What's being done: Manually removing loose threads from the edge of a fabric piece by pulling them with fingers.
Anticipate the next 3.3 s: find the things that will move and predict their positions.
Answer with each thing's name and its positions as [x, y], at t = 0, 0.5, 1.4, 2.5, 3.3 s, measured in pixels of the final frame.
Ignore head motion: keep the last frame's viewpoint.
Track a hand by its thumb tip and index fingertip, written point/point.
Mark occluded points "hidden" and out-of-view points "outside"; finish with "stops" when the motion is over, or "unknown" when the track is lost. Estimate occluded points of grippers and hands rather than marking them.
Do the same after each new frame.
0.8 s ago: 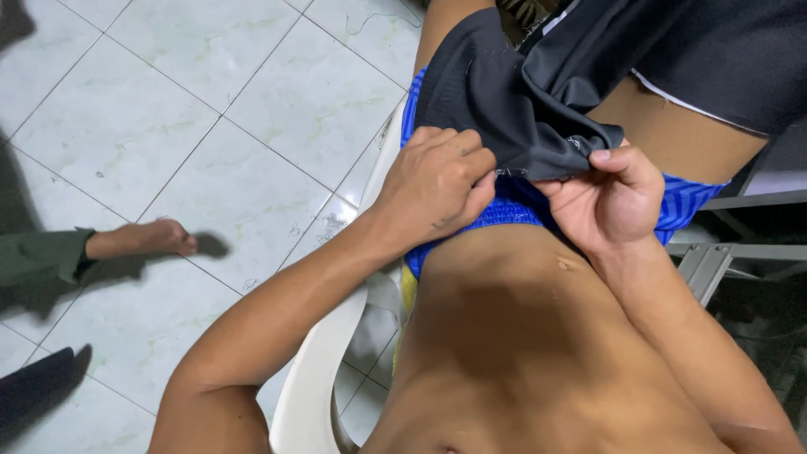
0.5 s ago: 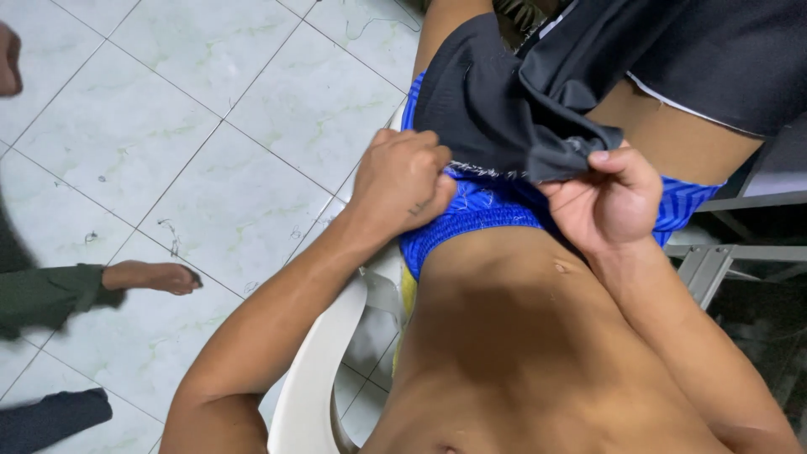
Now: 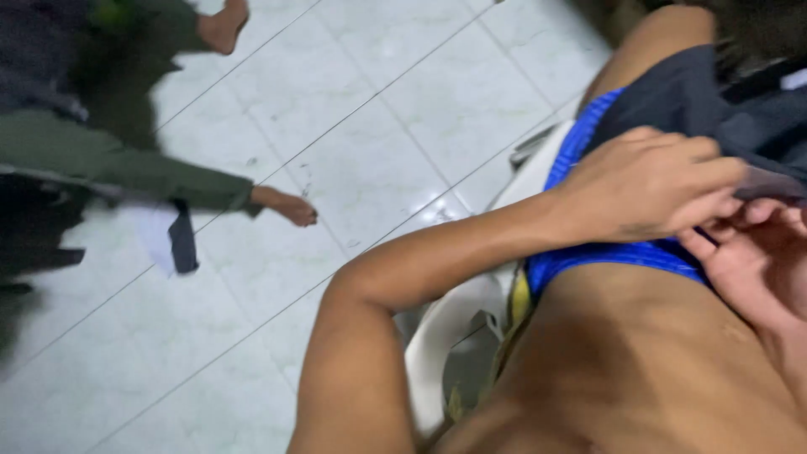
dark gray fabric piece: [731, 120] [668, 118] [753, 142] [745, 140] [740, 145]
left hand: [730, 203]/[721, 190] [667, 209]/[660, 195] [653, 189]/[635, 192] [636, 185]/[627, 186] [646, 202]/[636, 199]
right hand: [778, 204]/[750, 196] [736, 184]/[695, 168] [707, 220]/[690, 199] [687, 227]/[692, 205] [695, 234]/[703, 211]

